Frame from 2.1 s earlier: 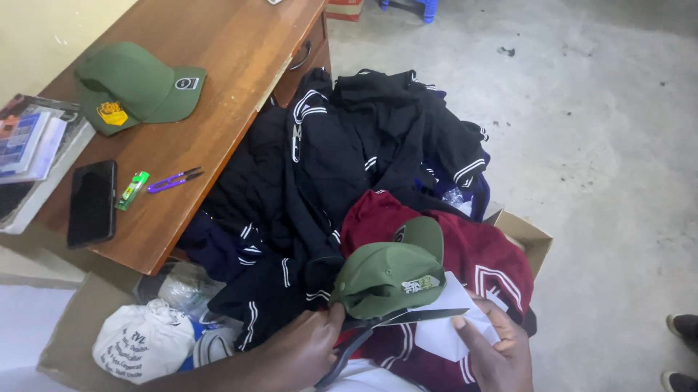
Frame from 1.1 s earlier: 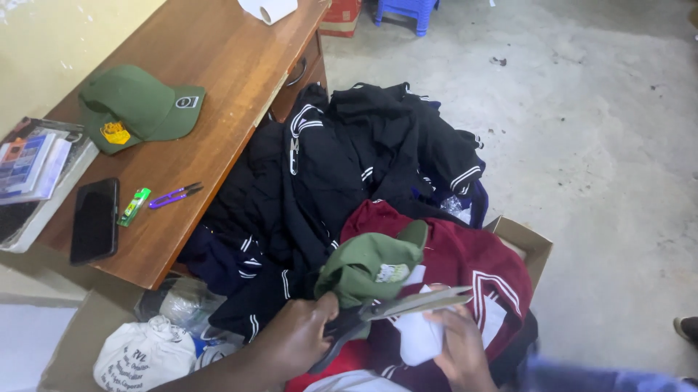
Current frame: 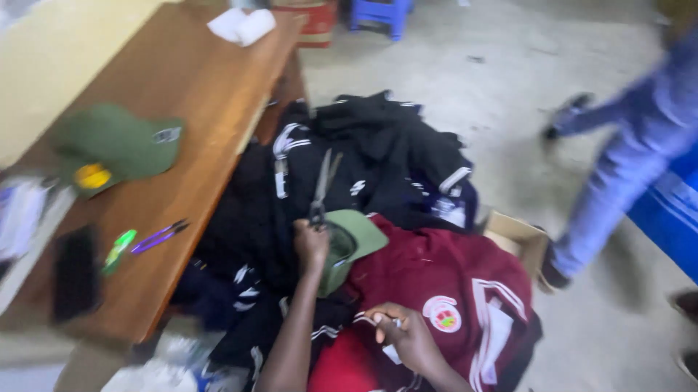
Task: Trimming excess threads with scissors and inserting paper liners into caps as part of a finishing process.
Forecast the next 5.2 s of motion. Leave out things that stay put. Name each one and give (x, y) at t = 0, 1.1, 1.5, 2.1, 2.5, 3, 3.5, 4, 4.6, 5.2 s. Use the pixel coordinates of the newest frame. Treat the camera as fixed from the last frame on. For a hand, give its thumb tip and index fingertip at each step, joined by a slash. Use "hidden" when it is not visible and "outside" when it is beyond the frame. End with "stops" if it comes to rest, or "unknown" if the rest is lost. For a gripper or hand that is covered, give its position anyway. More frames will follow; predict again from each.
large black-handled scissors: (318, 205) (399, 294) (386, 250) (393, 297) (416, 301) (397, 286) (363, 334) (359, 367) (360, 350) (366, 333)
green cap with white emblem: (347, 245) (534, 382) (481, 326) (472, 325) (479, 327) (464, 317) (455, 302) (450, 299) (441, 299) (423, 307)
white backing paper: (392, 346) (441, 350) (427, 301) (429, 298) (439, 317) (419, 312) (410, 295) (413, 302) (407, 304) (395, 323)
left hand: (317, 230)/(310, 227) (417, 344)/(422, 315) (399, 289)/(390, 275) (416, 324)/(393, 305) (422, 321)/(408, 297) (395, 312)/(374, 292) (350, 375)/(349, 366) outside (353, 385)/(343, 381) (348, 371)/(340, 359)
right hand: (376, 314)/(365, 318) (438, 344)/(444, 365) (426, 289)/(426, 310) (424, 293)/(432, 313) (434, 317)/(437, 329) (422, 286)/(425, 300) (410, 271)/(412, 288) (415, 272)/(417, 298) (411, 281)/(408, 301) (397, 303)/(398, 317)

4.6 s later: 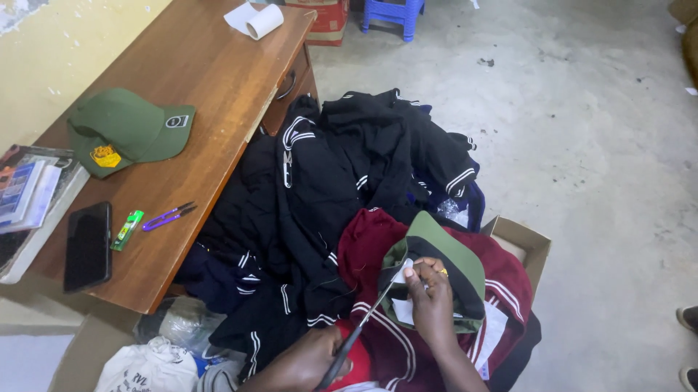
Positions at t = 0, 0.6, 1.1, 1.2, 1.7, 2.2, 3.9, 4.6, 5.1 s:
large black-handled scissors: (356, 332) (363, 317) (347, 311) (326, 291) (196, 190) (189, 195) stops
green cap with white emblem: (432, 272) (427, 279) (406, 274) (403, 274) (398, 274) (398, 278) hidden (137, 122) (137, 122)
white backing paper: (404, 292) (391, 310) (372, 306) (383, 298) (389, 307) (399, 308) (529, 332) hidden hidden
left hand: (347, 367)/(338, 363) (344, 355)/(336, 343) (344, 344)/(329, 358) (333, 311)/(311, 305) (194, 211)/(177, 209) (310, 262)/(319, 232) (401, 297)/(403, 293) unknown
right hand: (409, 269)/(406, 289) (395, 291)/(395, 304) (375, 306)/(374, 307) (387, 296)/(384, 298) (394, 299)/(386, 296) (404, 290)/(403, 301) (533, 335)/(537, 329) (517, 312)/(511, 286) (450, 307)/(455, 287)

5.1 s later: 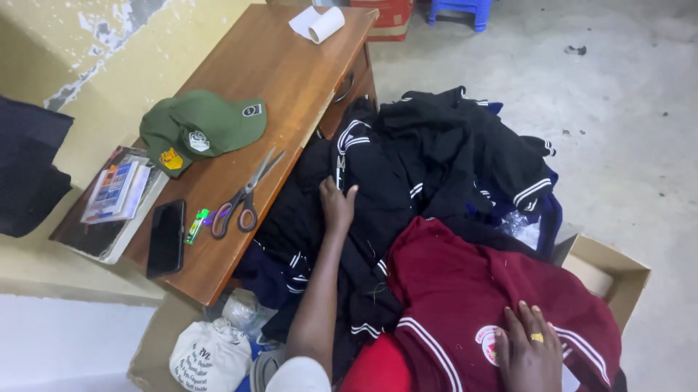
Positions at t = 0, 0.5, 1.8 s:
white and black thread snips: (339, 171) (349, 194) (315, 250)
black sweater with white-striped V-neck: (373, 201) (373, 201) (463, 285)
left hand: (354, 186)/(329, 179) (355, 204)/(351, 211) (336, 253)/(333, 256)
right hand: (501, 330)/(509, 309) (493, 320)/(493, 303) outside

